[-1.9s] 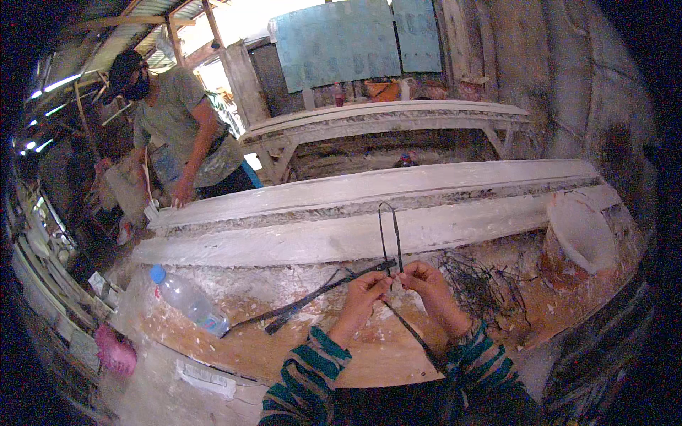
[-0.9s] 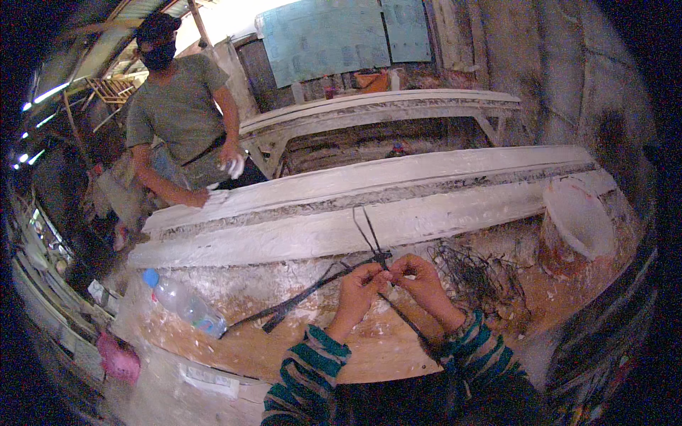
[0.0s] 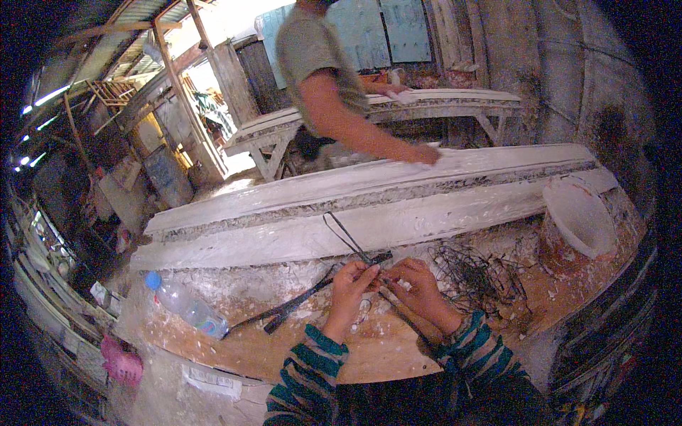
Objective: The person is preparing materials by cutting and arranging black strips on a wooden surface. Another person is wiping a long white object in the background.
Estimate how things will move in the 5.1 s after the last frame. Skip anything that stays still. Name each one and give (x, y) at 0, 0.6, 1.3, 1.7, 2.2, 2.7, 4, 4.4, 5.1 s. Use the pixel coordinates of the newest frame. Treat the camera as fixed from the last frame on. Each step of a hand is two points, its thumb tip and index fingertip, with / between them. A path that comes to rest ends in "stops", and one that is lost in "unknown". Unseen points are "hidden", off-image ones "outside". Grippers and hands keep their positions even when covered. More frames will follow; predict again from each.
thin black rubber strip: (344, 234) (346, 270) (345, 247) (363, 241) (391, 231) (415, 246) (397, 257) (385, 260) (389, 274)
left hand: (375, 268)/(373, 273) (385, 275)/(382, 275) (380, 273)/(379, 272) (382, 276)/(376, 274) stops

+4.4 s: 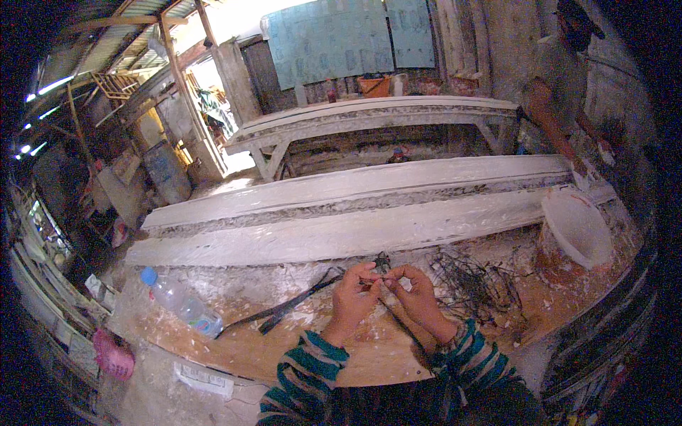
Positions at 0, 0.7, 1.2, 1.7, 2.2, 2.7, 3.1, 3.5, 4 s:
thin black rubber strip: (383, 265) (386, 279) (384, 296) (385, 290) (390, 305) (403, 272) (387, 270) (392, 276) (370, 274)
wider black rubber strip: (406, 330) (405, 329) (407, 329) (403, 325) (407, 330) (409, 333) (401, 323) (408, 330) (395, 318)
left hand: (380, 283)/(373, 267) (380, 283)/(380, 276) (386, 285)/(385, 279) (371, 278)/(371, 274) (378, 279)/(369, 261) (388, 289)/(382, 266) (364, 271)/(360, 275) (379, 292)/(373, 292) (347, 264)/(346, 262)
right hand: (387, 282)/(389, 280) (394, 281)/(389, 280) (386, 285)/(386, 282) (385, 288)/(387, 283) (384, 292)/(383, 278) (409, 262)/(407, 261) (416, 266)/(408, 257) (403, 272)/(404, 258) (391, 284)/(390, 280)

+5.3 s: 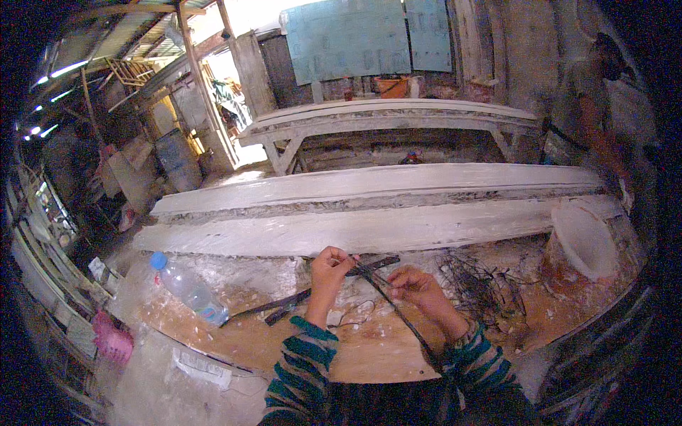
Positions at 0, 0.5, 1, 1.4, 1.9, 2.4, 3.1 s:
thin black rubber strip: (373, 276) (386, 280) (402, 270) (363, 293) (412, 287) (378, 281) (408, 285)
wider black rubber strip: (399, 312) (406, 321) (410, 327) (394, 311) (420, 340) (401, 315) (417, 336)
left hand: (355, 261)/(350, 261) (374, 276)/(373, 273) (386, 287)/(379, 286) (358, 263)/(355, 262) (398, 312)/(393, 305) (358, 262)/(353, 263) (394, 304)/(390, 299)
right hand: (395, 289)/(391, 288) (396, 289)/(402, 288) (418, 266)/(420, 257) (376, 319)/(373, 311) (424, 264)/(430, 263) (397, 294)/(400, 289) (416, 269)/(419, 267)

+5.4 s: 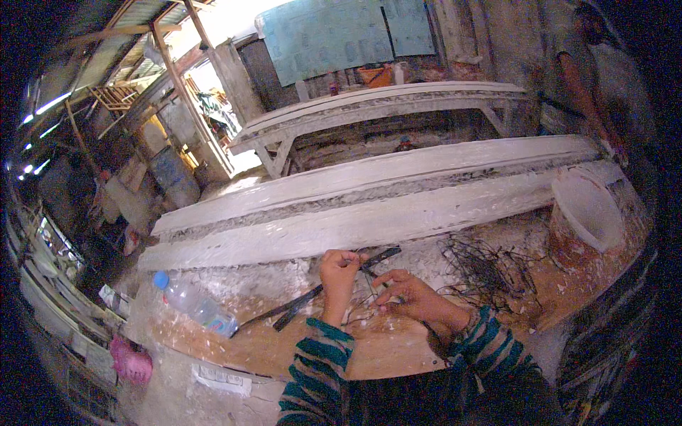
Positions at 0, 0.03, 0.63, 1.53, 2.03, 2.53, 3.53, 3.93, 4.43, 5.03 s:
thin black rubber strip: (371, 284) (373, 284) (404, 271) hidden hidden hidden hidden hidden hidden hidden
wider black rubber strip: (422, 322) (422, 321) (419, 319) (404, 299) (407, 301) (415, 314) (383, 240) (397, 233) (393, 228) (399, 227)
left hand: (358, 257)/(355, 259) (359, 258)/(357, 260) (397, 284)/(395, 279) (348, 257)/(349, 255) (349, 254)/(350, 254) (379, 287)/(382, 276) (326, 249)/(324, 247) (336, 252)/(332, 247) (385, 262)/(384, 260) (393, 269)/(392, 268)
right hand: (382, 313)/(379, 306) (383, 312)/(380, 305) (413, 262)/(420, 262) (395, 284)/(399, 286) (398, 288)/(392, 290) (386, 289)/(379, 300) (446, 233)/(442, 250) (470, 224)/(463, 234) (404, 271)/(405, 271) (402, 269)/(405, 266)

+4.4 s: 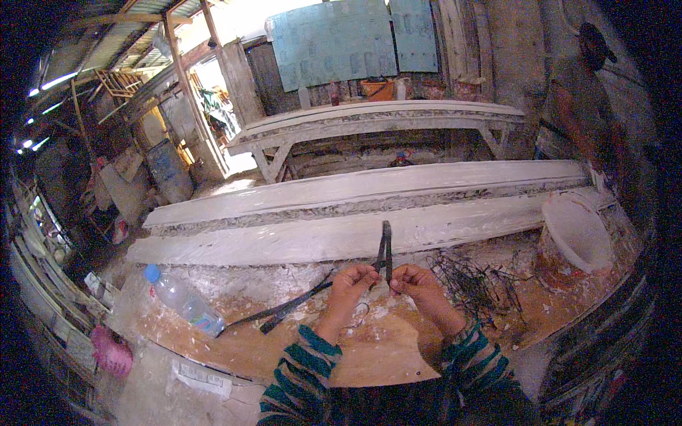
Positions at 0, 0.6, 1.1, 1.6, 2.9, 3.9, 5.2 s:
wider black rubber strip: (386, 241) (391, 240) (389, 260) (377, 253) (408, 279) (362, 245) (358, 253)
left hand: (375, 273)/(375, 272) (383, 280)/(382, 279) (383, 280)/(384, 279) (384, 280)/(384, 281) (400, 309)/(398, 310) (377, 275)/(378, 280) (379, 279)/(374, 280)
right hand: (393, 283)/(395, 284) (392, 281)/(395, 279) (391, 281)/(395, 280) (389, 284)/(394, 281) (415, 257)/(414, 243) (388, 290)/(386, 283) (388, 282)/(388, 287)

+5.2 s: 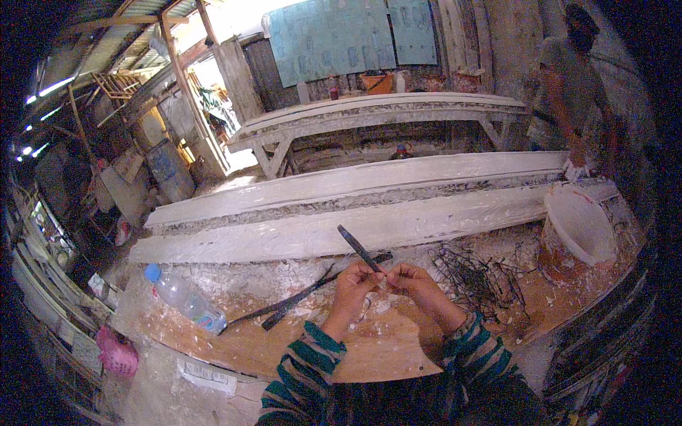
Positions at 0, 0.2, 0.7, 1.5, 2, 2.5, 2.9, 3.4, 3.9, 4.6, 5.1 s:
wider black rubber strip: (358, 247) (365, 241) (378, 236) (413, 250) (412, 249) (393, 275) (397, 279) (404, 300) (403, 305) (389, 299) (387, 296)

